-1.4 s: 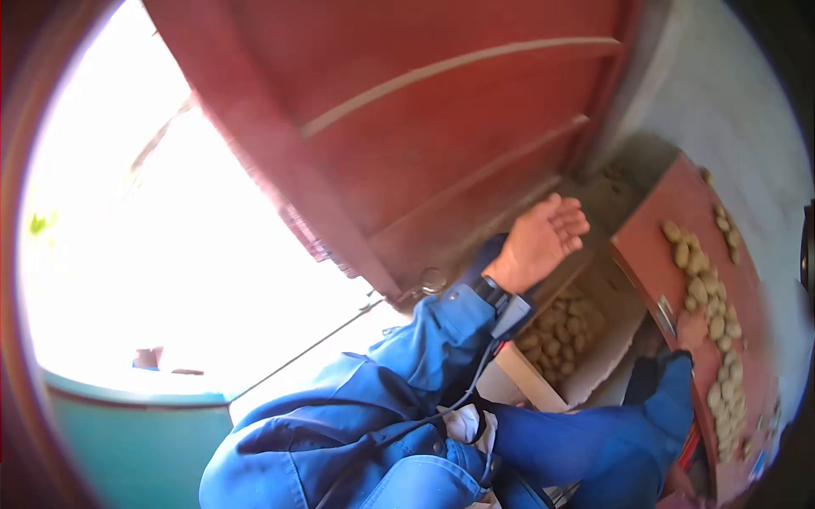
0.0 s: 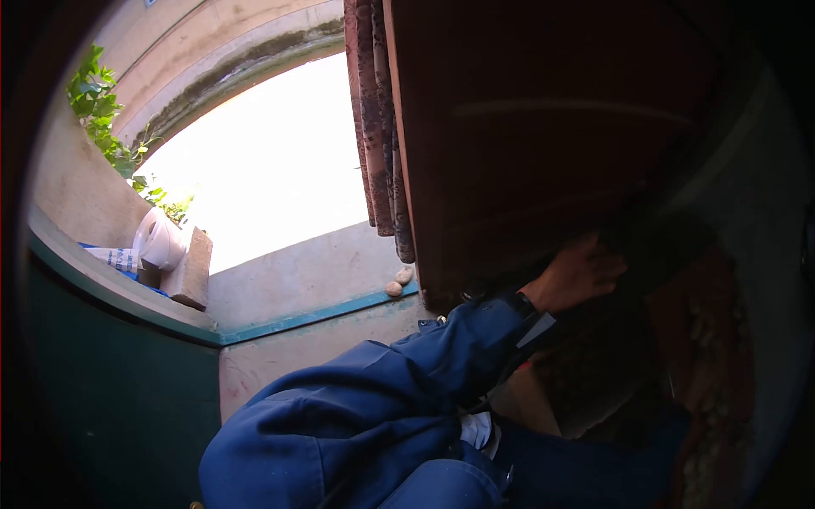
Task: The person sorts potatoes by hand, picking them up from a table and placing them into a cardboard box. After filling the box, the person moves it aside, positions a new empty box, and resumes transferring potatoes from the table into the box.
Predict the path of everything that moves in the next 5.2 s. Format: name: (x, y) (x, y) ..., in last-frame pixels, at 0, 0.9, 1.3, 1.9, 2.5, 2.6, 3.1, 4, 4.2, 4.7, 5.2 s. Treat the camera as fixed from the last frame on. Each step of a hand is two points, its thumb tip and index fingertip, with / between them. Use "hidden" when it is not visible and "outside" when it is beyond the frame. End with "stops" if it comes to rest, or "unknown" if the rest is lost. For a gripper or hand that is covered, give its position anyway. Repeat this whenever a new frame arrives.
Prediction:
long potato: hidden (684, 320) (658, 319) (649, 331) (653, 338) (652, 339) (669, 343) (695, 376) (690, 368) (660, 339) (676, 367)
small oval potato: hidden (654, 340) (629, 332) (623, 337) (621, 333) (618, 334) (614, 338) hidden hidden hidden hidden
plump oval potato: hidden (668, 351) (634, 343) (629, 353) (627, 352) (626, 352) (639, 360) (664, 388) (655, 382) (615, 361) (599, 354)
left hand: (591, 236)/(610, 247) (616, 308)/(620, 304) (630, 348)/(628, 331) (622, 355)/(625, 328) (622, 339)/(630, 335) (623, 339)/(629, 339) (619, 324)/(627, 340) (608, 355)/(611, 346) (614, 365)/(617, 360) (617, 367)/(620, 360) (605, 356)/(610, 349)
right hand: (708, 359)/(715, 354) (683, 332)/(678, 318) (652, 325)/(656, 316) (649, 337)/(641, 324) (656, 343)/(645, 329) (655, 344)/(645, 329) (673, 351)/(665, 335) (696, 384)/(697, 367) (689, 377)/(687, 361) (656, 348)/(659, 337) (685, 370)/(688, 359)

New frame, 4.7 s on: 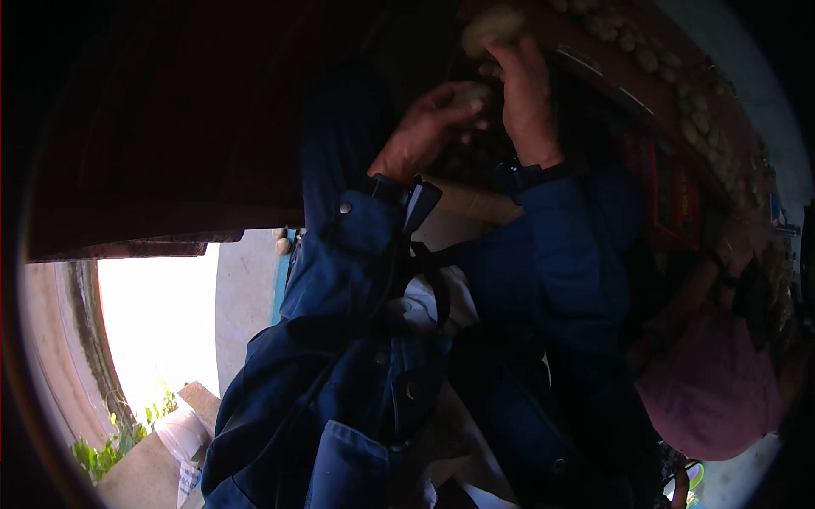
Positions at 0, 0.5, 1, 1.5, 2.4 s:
long potato: (493, 28) (552, 37) (558, 45) (549, 55) hidden
plump oval potato: (472, 98) (454, 107) hidden hidden hidden
left hand: (478, 102)/(482, 90) (460, 103)/(463, 91) (454, 113)/(454, 101) (446, 107)/(445, 97) (474, 181)/(479, 162)
right hand: (497, 40)/(492, 27) (567, 31)/(559, 17) (573, 37)/(570, 19) (547, 56)/(555, 30) (540, 88)/(539, 72)

